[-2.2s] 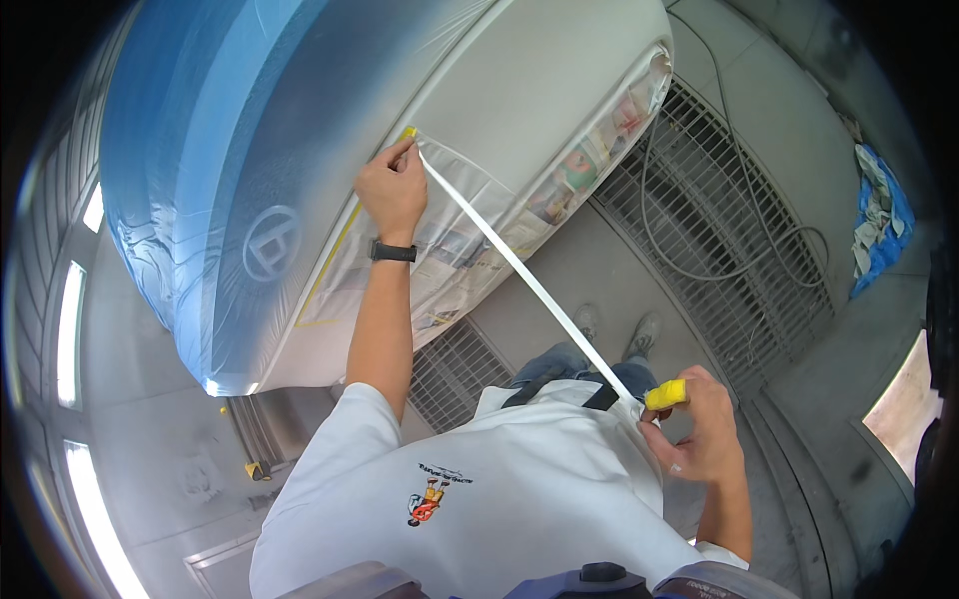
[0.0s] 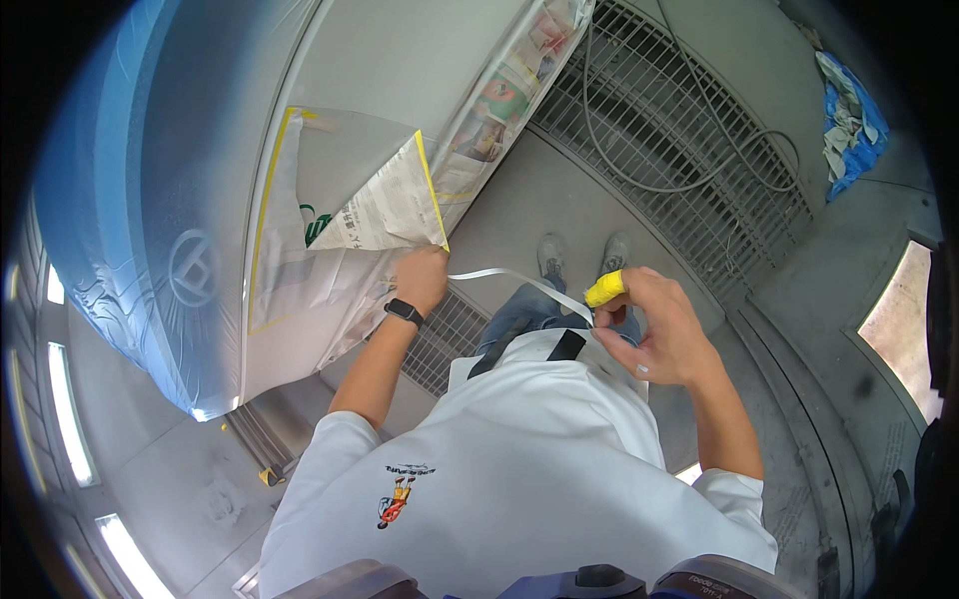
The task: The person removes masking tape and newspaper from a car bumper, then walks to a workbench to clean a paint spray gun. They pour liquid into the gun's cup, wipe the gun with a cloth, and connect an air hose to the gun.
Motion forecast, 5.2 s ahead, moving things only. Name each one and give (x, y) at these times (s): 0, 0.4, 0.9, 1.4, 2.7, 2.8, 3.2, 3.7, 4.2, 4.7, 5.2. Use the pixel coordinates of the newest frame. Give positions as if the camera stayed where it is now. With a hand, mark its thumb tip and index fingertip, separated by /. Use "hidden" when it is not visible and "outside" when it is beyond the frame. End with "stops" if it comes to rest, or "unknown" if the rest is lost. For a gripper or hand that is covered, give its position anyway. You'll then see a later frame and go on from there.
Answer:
newspaper masking sheet with yellow tape edges: (367, 217) (373, 227) (375, 224) (372, 237) (375, 229) (375, 229) (362, 236) (360, 237) (345, 232) stops
long strip of masking tape: (521, 279) (538, 267) (504, 181) (486, 152) (508, 172) (505, 184) (476, 204) (467, 229) (469, 248) (478, 241) (440, 236)
left hand: (439, 263)/(441, 264) (458, 249)/(458, 240) (462, 255)/(435, 226) (459, 249)/(416, 229) (456, 256)/(447, 246) (450, 239)/(442, 225) (422, 168)/(414, 154) (436, 173)/(435, 175) (442, 149)/(439, 142) (449, 162)/(449, 161) (407, 205)/(406, 184)
right hand: (607, 330)/(608, 305) (621, 299)/(630, 277) (565, 133)/(579, 121) (527, 81)/(544, 81) (584, 127)/(595, 116) (577, 147)/(591, 133) (528, 182)/(547, 162) (511, 227)/(533, 216) (518, 261)/(538, 247) (524, 241)/(543, 228) (460, 219)/(477, 210)

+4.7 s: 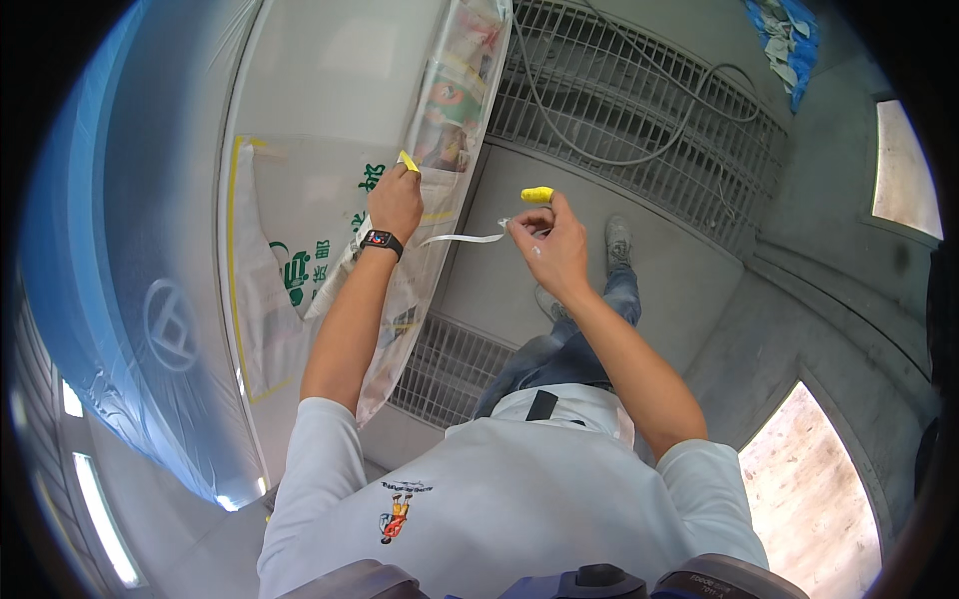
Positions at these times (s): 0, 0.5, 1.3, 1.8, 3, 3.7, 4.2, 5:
newspaper masking sheet with yellow tape edges: (339, 273) (333, 272) (385, 231) (386, 223) (372, 288) (329, 389) stops
long strip of masking tape: (465, 238) (425, 246) (397, 247) (415, 234) hidden hidden hidden hidden
left hand: (417, 177)/(416, 178) (383, 227)/(377, 205) (387, 249)/(389, 245) (393, 246)/(390, 248) (432, 295)/(412, 275) (365, 372)/(359, 374) (284, 381)/(282, 385) (260, 376)/(259, 369)
right hand: (514, 223)/(530, 204) (440, 221)/(456, 208) (400, 253)/(421, 239) (421, 259)/(438, 241) (486, 301)/(491, 291) (431, 333)/(431, 323) (473, 300)/(476, 283) (502, 287)/(502, 272)

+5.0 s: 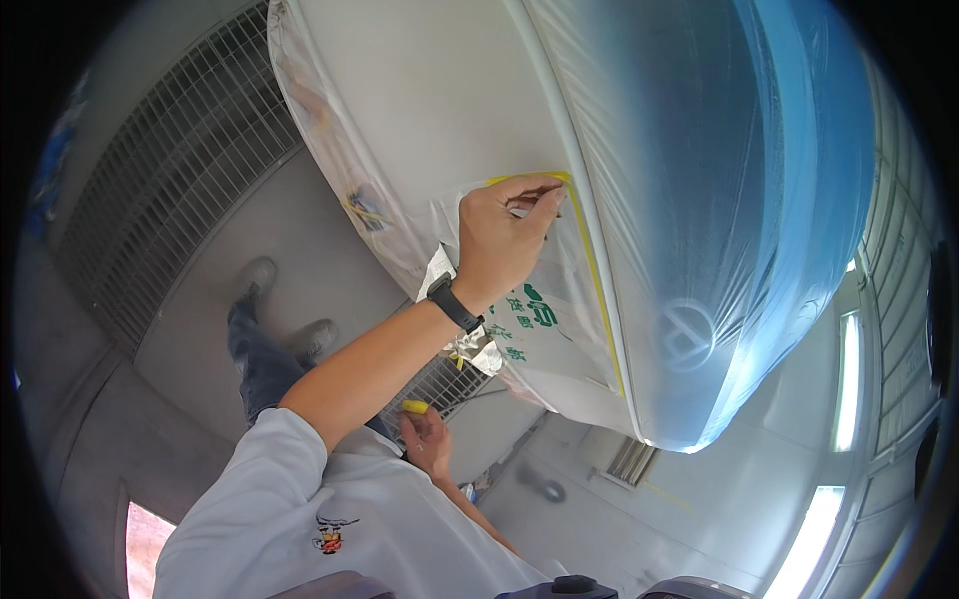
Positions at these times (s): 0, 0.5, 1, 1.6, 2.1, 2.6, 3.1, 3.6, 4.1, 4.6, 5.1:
left hand: (558, 195)/(558, 183) (561, 192)/(561, 185) (560, 188)/(560, 180) (561, 185)/(559, 180) (565, 184)/(558, 180) (564, 181)/(559, 179) (552, 188)/(551, 182) (564, 184)/(560, 181) (563, 182)/(560, 180) (553, 199)/(549, 195) (306, 296)/(306, 283)
right hand: (402, 416)/(407, 412) (390, 414)/(398, 411) (395, 410)/(400, 403) (394, 405)/(404, 402) (394, 407)/(400, 401) (394, 407)/(400, 403) (395, 406)/(402, 402) (394, 406)/(401, 404) (393, 406)/(400, 405) (393, 405)/(399, 401) (496, 263)/(510, 269)

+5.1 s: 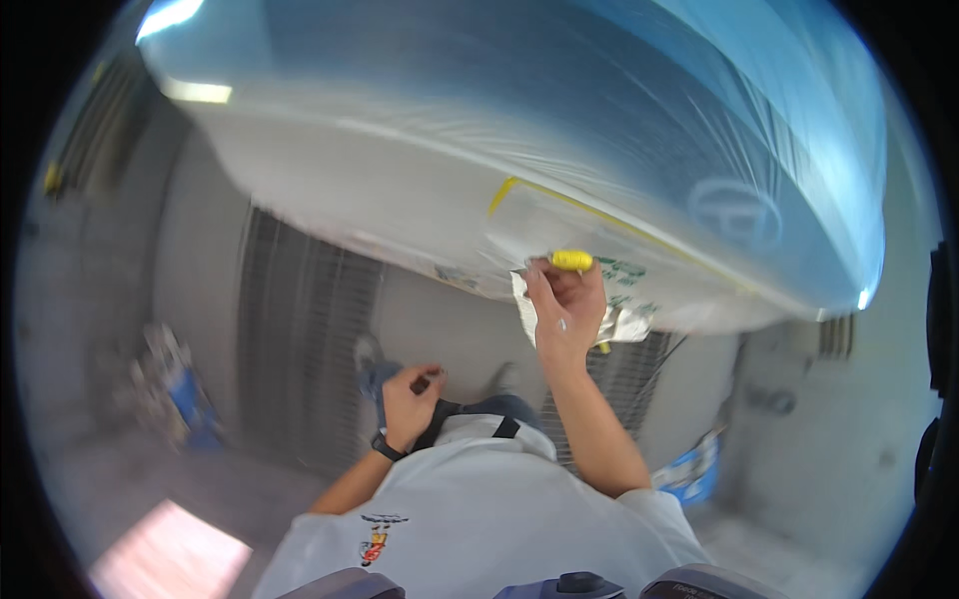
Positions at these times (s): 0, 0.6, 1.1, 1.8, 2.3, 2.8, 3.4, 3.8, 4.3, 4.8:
newspaper masking sheet with yellow tape edges: (577, 307) (577, 307) (577, 307) (577, 307) (577, 307) (569, 310) (564, 309) (558, 296) (563, 303) (569, 293)
left hand: (440, 375)/(435, 365) (268, 374)/(263, 372) (262, 374)/(260, 370) (259, 374)/(254, 370) (263, 373)/(258, 369) (267, 369)/(268, 366) (264, 377)/(259, 372) (269, 375)/(262, 374) (277, 385)/(275, 382) (314, 401)/(309, 402)
right hand: (536, 272)/(554, 266) (520, 197)/(542, 210) (518, 189)/(536, 206) (516, 189)/(540, 203) (519, 201)/(544, 213) (522, 193)/(549, 210) (520, 214)/(544, 230) (515, 308)/(535, 317) (572, 368)/(588, 371) (612, 347)/(628, 344)

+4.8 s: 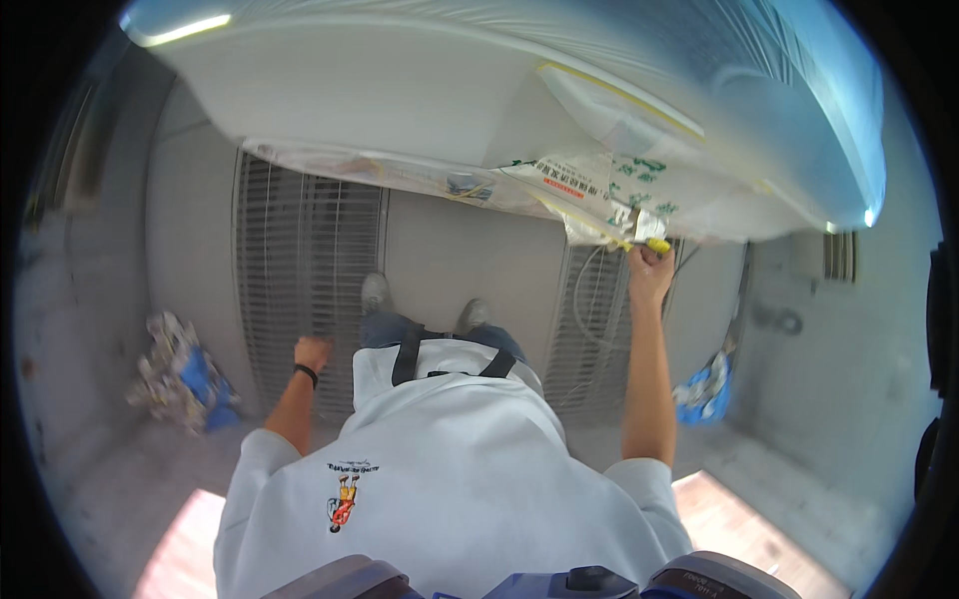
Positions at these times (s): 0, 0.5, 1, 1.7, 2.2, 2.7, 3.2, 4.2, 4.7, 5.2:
newspaper masking sheet with yellow tape edges: (584, 198) (581, 193) (582, 211) (579, 221) (583, 214) (598, 210) (589, 214) stops
left hand: (330, 344)/(325, 347) (506, 209)/(497, 178) (521, 205)/(510, 172) (555, 228)/(541, 204) (563, 216)/(545, 200) (572, 207)/(544, 190) (565, 244)/(546, 215) (297, 379)/(296, 371) (271, 386)/(272, 384) (203, 382)/(205, 380)
right hand: (635, 246)/(650, 244) (637, 222)/(650, 211) (649, 211)/(647, 208) (624, 237)/(622, 235) (605, 233)/(604, 230) (608, 310)/(613, 290) (603, 334)/(612, 319) (454, 409)/(458, 399) (397, 374)/(407, 353) (258, 310)/(264, 291)

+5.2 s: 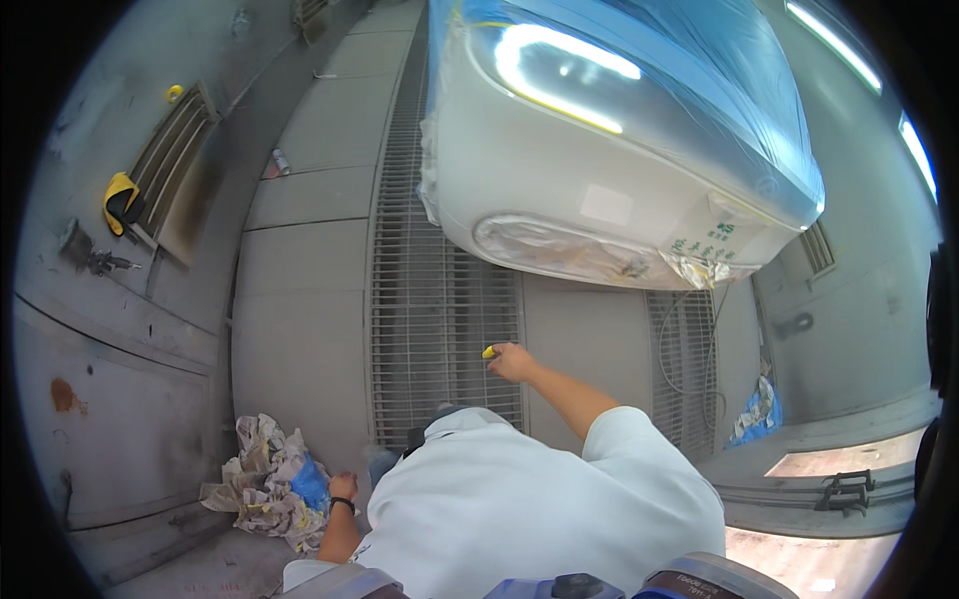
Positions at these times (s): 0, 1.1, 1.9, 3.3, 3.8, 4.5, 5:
metal booth door: (120, 427) (120, 427) (76, 410) (67, 400) (38, 388) (42, 375) (42, 375)
paint spray gun with metal cup: (87, 252) (87, 252) (87, 252) (87, 252) (87, 252) (87, 229) (63, 344)
left hand: (354, 480)/(353, 478) (303, 496)/(305, 495) (314, 489)/(308, 487) (365, 475)/(369, 475) (289, 509)/(291, 510) (221, 485)/(222, 488) (110, 401)/(90, 420)
right hand: (493, 371)/(492, 357) (302, 346)/(304, 342) (81, 497)/(68, 493) unknown

